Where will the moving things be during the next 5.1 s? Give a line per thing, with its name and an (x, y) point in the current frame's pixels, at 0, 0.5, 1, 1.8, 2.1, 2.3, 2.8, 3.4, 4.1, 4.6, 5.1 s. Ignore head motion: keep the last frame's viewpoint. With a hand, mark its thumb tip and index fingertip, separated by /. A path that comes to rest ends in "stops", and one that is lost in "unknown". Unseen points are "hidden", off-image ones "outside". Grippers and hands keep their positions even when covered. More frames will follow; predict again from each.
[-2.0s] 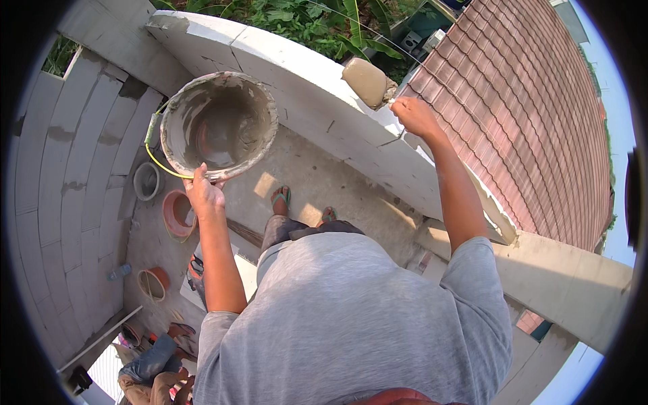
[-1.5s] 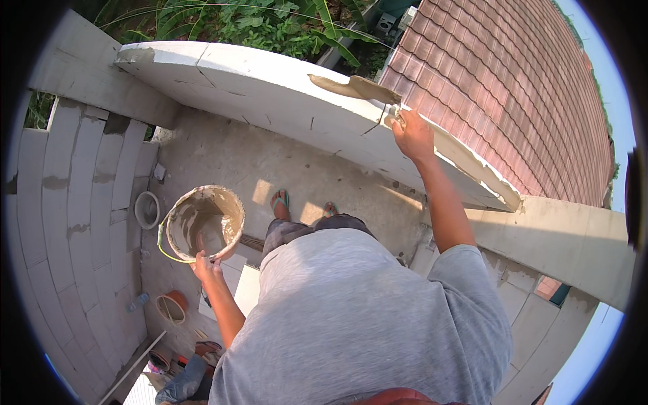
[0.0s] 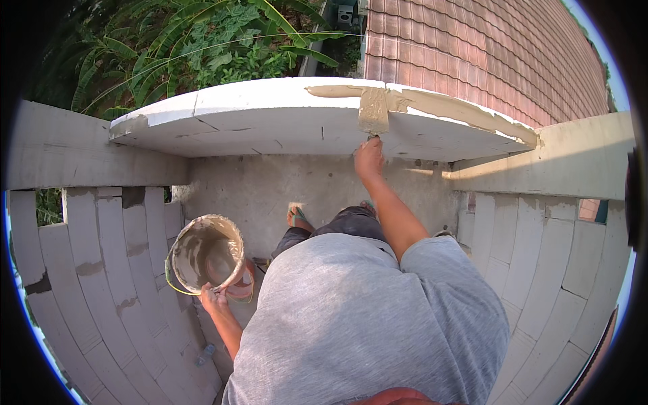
orange mortar bucket with yellow handle: (208, 254) (193, 227) (207, 221) (197, 235) (199, 236) (201, 229) (219, 210) (320, 191) (406, 210) (404, 210) (403, 205)
wooden-handled trowel: (374, 116) (400, 119) (362, 107) (270, 106) (269, 135) (275, 118) (311, 152) (403, 202) (396, 285) (358, 270) (362, 284)
left hand: (207, 283)/(202, 281) (188, 254)/(181, 251) (199, 249)/(190, 242) (194, 262)/(185, 257) (196, 262)/(188, 257) (196, 255)/(189, 251) (207, 235)/(200, 228) (287, 203)/(284, 188) (381, 205)/(382, 196) (384, 196)/(381, 193) (371, 180)/(370, 173)
right hand: (361, 143)/(373, 141) (397, 134)/(392, 143) (362, 106)/(354, 117) (263, 120)/(272, 130) (267, 149)/(280, 157) (278, 142)/(291, 143) (318, 172)/(327, 170) (394, 216)/(394, 216) (387, 288)/(382, 288) (351, 269)/(347, 268) (353, 271)/(347, 275)

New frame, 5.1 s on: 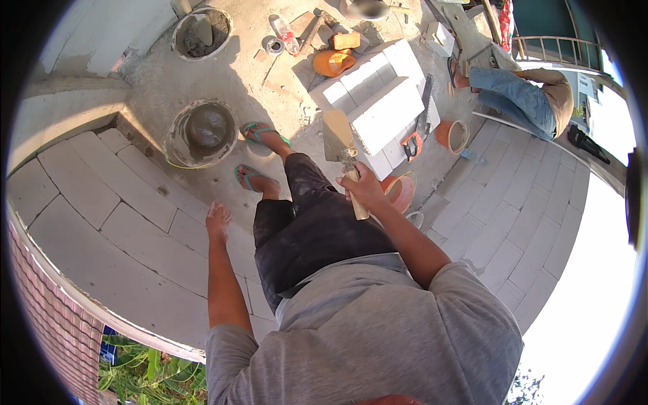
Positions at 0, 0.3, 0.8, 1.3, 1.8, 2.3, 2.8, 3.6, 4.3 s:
wooden-handled trowel: (342, 145) (386, 163) (426, 155) (439, 125) (428, 104) hidden hidden (398, 141) (424, 147)
left hand: (221, 205)/(214, 203) (226, 219)/(217, 215) (279, 200)/(269, 195) (326, 175)/(313, 169) (309, 213)/(291, 213) (324, 249)/(311, 251) (347, 300)/(347, 310) (348, 340)/(349, 342) (314, 291)/(307, 283)
right hand: (339, 179)/(344, 172) (376, 183)/(379, 185) (415, 166)/(416, 170) (430, 137)/(430, 141) (422, 118)/(430, 123) (416, 126)/(423, 127) (400, 143)/(407, 141) (398, 160)/(403, 157) (416, 168)/(419, 164)

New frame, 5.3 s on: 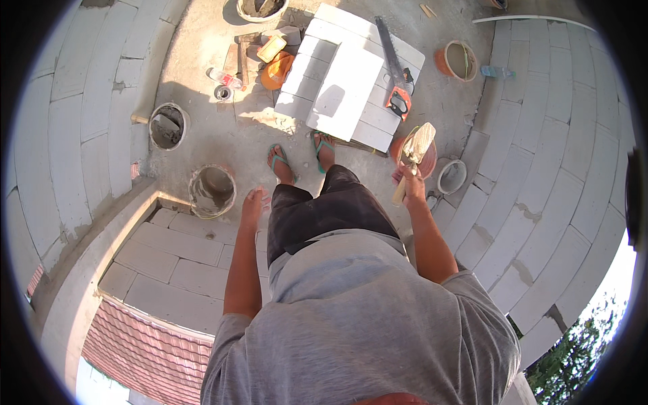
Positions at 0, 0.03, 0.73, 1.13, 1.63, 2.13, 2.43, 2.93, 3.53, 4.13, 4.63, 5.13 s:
wooden-handled trowel: (416, 150) (416, 153) (369, 121) (374, 121) (393, 98) (352, 90) (248, 66) (198, 35) (263, 100) (393, 136) (410, 143) (403, 160)
shorter white concrete block: (344, 91) (344, 91) (344, 91) (345, 91) (352, 82) (299, 91) (213, 95) (182, 74) (169, 71) (178, 70) stops
left hand: (261, 188)/(263, 187) (261, 182)/(264, 182) (299, 111)/(296, 124) (307, 116)/(313, 120) (338, 86)/(333, 91) (276, 102)/(280, 100) (191, 115)/(202, 114) (155, 81)/(169, 81) (137, 79)/(150, 90) (227, 97)/(228, 104) (266, 90)/(272, 105) (278, 111)/(280, 117)
right hand: (401, 163)/(403, 166) (400, 167)/(402, 170) (353, 134)/(356, 132) (359, 136)/(362, 134) (382, 110)/(376, 107) (336, 113)/(340, 114) (242, 93)/(251, 90) (193, 45)/(201, 50) (256, 119)/(264, 124) (372, 141)/(372, 146) (395, 140)/(403, 148) (386, 153)/(393, 162)

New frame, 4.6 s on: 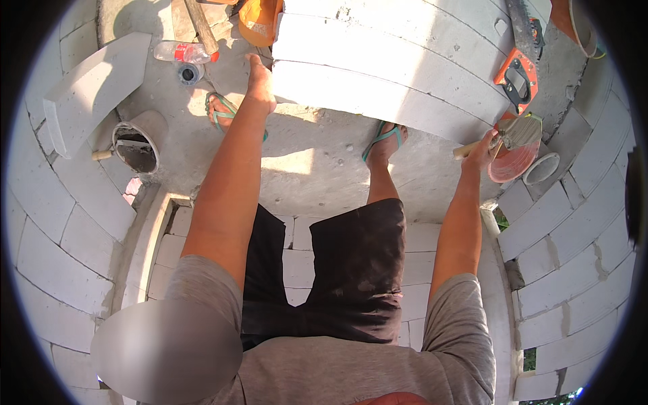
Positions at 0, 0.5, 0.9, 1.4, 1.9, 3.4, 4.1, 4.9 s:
orange mortar bucket with yellow handle: (219, 202) (219, 202) (219, 202) (219, 202) (219, 202) (223, 206) (207, 219) (202, 216)
wooden-handled trowel: (513, 136) (498, 158) (494, 153) (431, 129) (350, 130) (213, 187) (245, 170) (238, 153)
long white concrete block: (380, 101) (373, 107) (344, 151) (283, 254) (307, 279) (327, 256) stops
left hand: (250, 51)/(274, 66) (283, 83)/(293, 86) (247, 199)/(252, 181) (253, 367)/(224, 334) (300, 360)/(280, 346) (252, 201)/(255, 196) (238, 207)/(238, 208) (234, 204)/(232, 205)
right hand: (493, 129)/(499, 134) (476, 143)/(482, 151) (463, 148)/(469, 147) (397, 149)/(396, 140) (345, 154)/(352, 142) (227, 204)/(235, 190) (244, 171)/(252, 161) (239, 157)/(243, 143)

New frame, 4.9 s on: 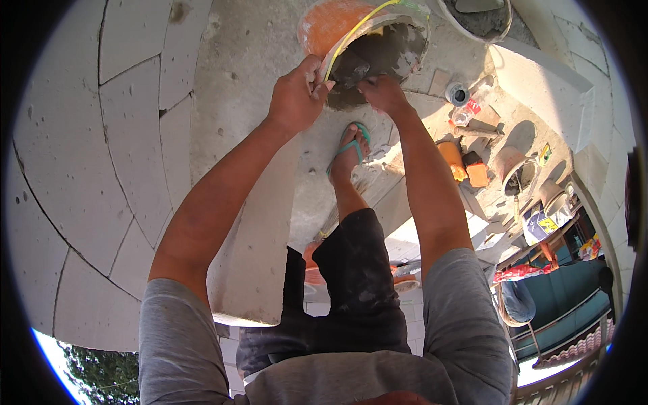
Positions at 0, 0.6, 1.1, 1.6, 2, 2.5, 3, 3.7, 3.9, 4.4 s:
orange mortar bucket with yellow handle: (367, 51) (312, 35) (309, 22) stops
wooden-handled trowel: (356, 76) (363, 42) (390, 113) (219, 373) (217, 357) (269, 304) (360, 250) (237, 372) (237, 396) (214, 388)
long white concrete block: (255, 233) (255, 233) (255, 233) (265, 218) (278, 208) (269, 214) (266, 211) (267, 178) (267, 175) (275, 172)
left hand: (330, 85)/(320, 70) (261, 52)/(252, 46) (224, 273)/(185, 240) (252, 275)/(200, 236) (250, 266)/(194, 239) (244, 274)/(190, 234) (238, 270)/(181, 226) (237, 255)/(176, 206) (237, 254)/(175, 205) (239, 250)/(178, 203)
right hand: (359, 84)/(366, 88) (385, 74)/(393, 71) (439, 151)/(441, 160) (330, 358)/(337, 357) (304, 329)/(297, 325) (357, 264)/(344, 259) (399, 220)/(416, 208) (325, 335)/(335, 333) (337, 345)/(331, 345) (308, 360)/(335, 359)

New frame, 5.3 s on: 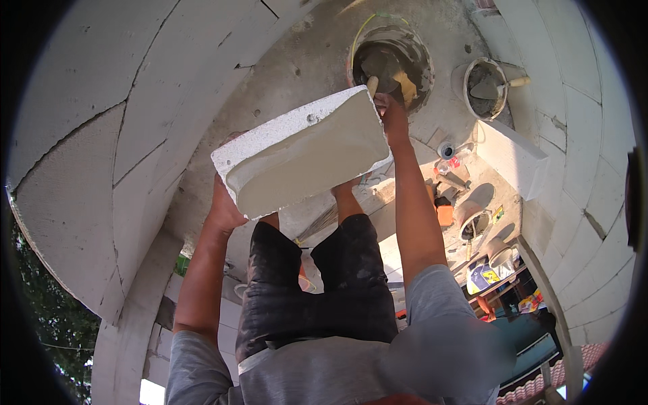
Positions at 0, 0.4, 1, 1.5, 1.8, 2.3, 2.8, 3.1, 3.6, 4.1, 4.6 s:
long white concrete block: (302, 152) (360, 151) (385, 146) (495, 236) hidden hidden hidden hidden hidden hidden hidden
left hand: (272, 201)/(256, 157) (305, 209)/(289, 126) (331, 170)/(316, 126) outside/(276, 404) unknown
right hand: (374, 109)/(378, 95) (385, 154)/(380, 133) (410, 167)/(395, 145) (444, 282)/(453, 205) (506, 384)/(526, 135) unknown

